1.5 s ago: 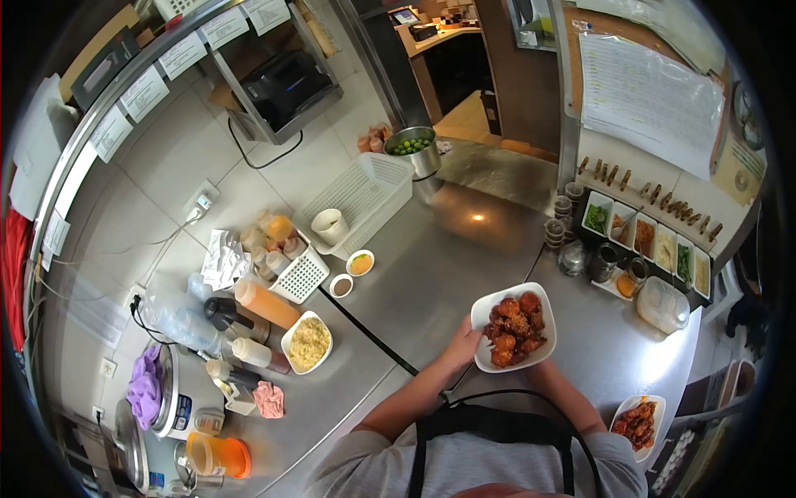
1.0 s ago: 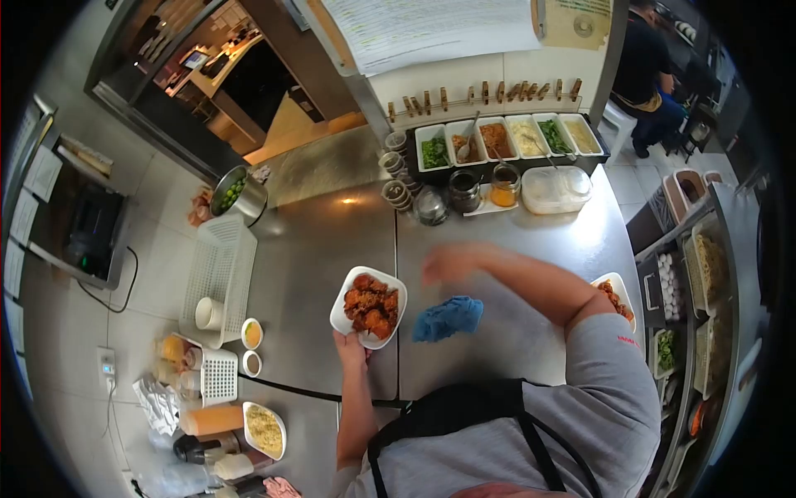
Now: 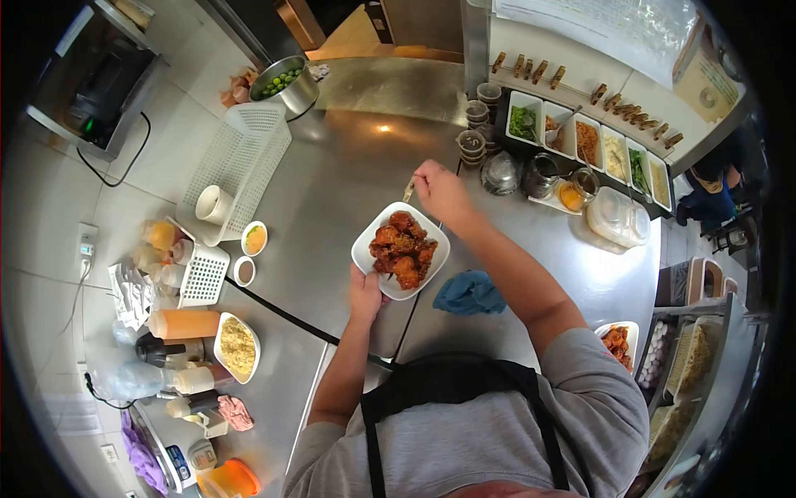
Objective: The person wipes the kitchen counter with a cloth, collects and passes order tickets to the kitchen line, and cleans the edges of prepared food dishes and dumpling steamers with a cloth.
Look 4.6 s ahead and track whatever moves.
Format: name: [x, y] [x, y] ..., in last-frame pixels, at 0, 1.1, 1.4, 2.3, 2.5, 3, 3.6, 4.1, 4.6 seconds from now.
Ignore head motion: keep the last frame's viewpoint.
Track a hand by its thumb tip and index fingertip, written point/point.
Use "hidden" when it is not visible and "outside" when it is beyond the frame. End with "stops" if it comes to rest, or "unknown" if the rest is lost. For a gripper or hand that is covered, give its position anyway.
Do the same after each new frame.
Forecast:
white bowl of glazed chicken: [400, 250] [349, 119] stops
wooden clothespin: [409, 189] [341, 88] stops
paper order ticket: hidden hidden hidden [313, 189] [359, 235] [366, 245] [371, 247] [369, 246] [135, 35]
left hand: [373, 272]/[370, 258] [322, 127]/[325, 142] [84, 32]/[85, 33] [298, 197]/[308, 189] [354, 261]/[362, 255] [380, 274]/[365, 254] [384, 276]/[364, 254] [380, 274]/[364, 251] [126, 74]/[122, 51]
right hand: [420, 176]/[423, 171] [457, 221]/[458, 221] [456, 222]/[457, 224] [405, 224]/[399, 215] [390, 256]/[383, 246] [397, 259]/[387, 251] [433, 230]/[424, 227] stops

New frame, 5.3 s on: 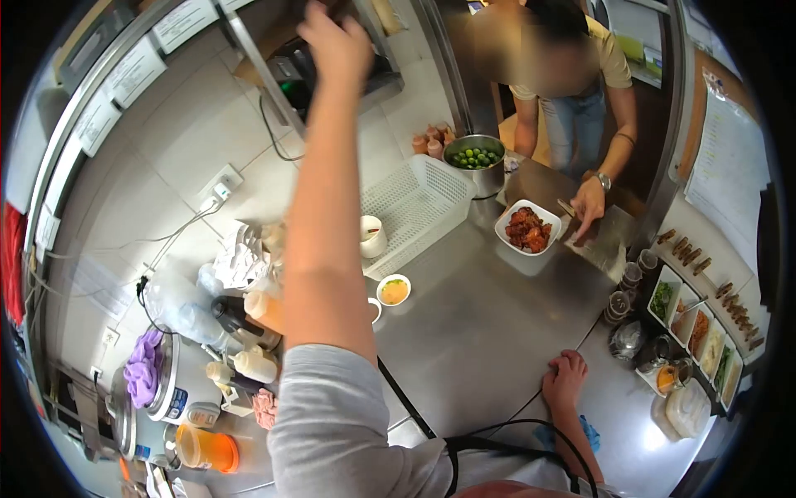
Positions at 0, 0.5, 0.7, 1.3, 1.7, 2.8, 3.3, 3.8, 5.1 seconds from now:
blue cloth: [572, 436] [572, 436] [572, 436] [572, 436] [572, 436] [512, 383] [531, 389] [553, 409] [528, 429]
paper order ticket: [342, 3] outside hidden hidden hidden hidden hidden hidden hidden
dark dumpling steamer on white plate: hidden hidden [310, 464] [310, 464] [310, 464] [483, 428] [481, 424] [500, 418] [541, 392]
left hand: [343, 23]/[329, 14] [500, 386]/[492, 386] [490, 406]/[486, 402] [460, 412]/[460, 407] [285, 409]/[273, 403] [480, 389]/[479, 385] [483, 378]/[480, 372] [502, 375]/[504, 366] [514, 386]/[504, 370]
right hand: [556, 374]/[557, 366] [555, 374]/[555, 370] [553, 373]/[554, 369] [552, 369]/[553, 365] [552, 370]/[553, 366] [522, 385]/[517, 376] [532, 404]/[538, 401] [549, 394]/[545, 385] [523, 441]/[532, 429]

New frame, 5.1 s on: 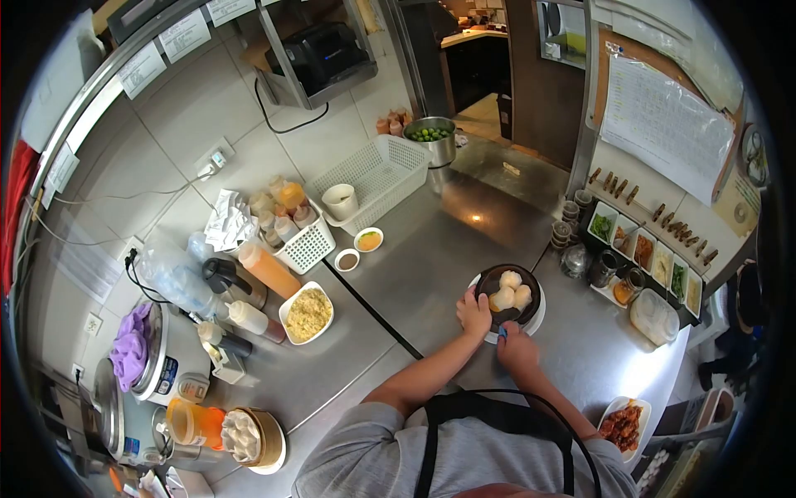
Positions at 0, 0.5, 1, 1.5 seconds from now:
blue cloth: [504, 331] [519, 327] [558, 312] [563, 333]
left hand: [483, 296]/[472, 285] [489, 298]/[475, 287] [309, 319]/[290, 311] [224, 455]/[231, 462]
right hand: [503, 339]/[507, 328] [517, 339]/[513, 330] [563, 310]/[562, 303] [542, 309]/[542, 296]

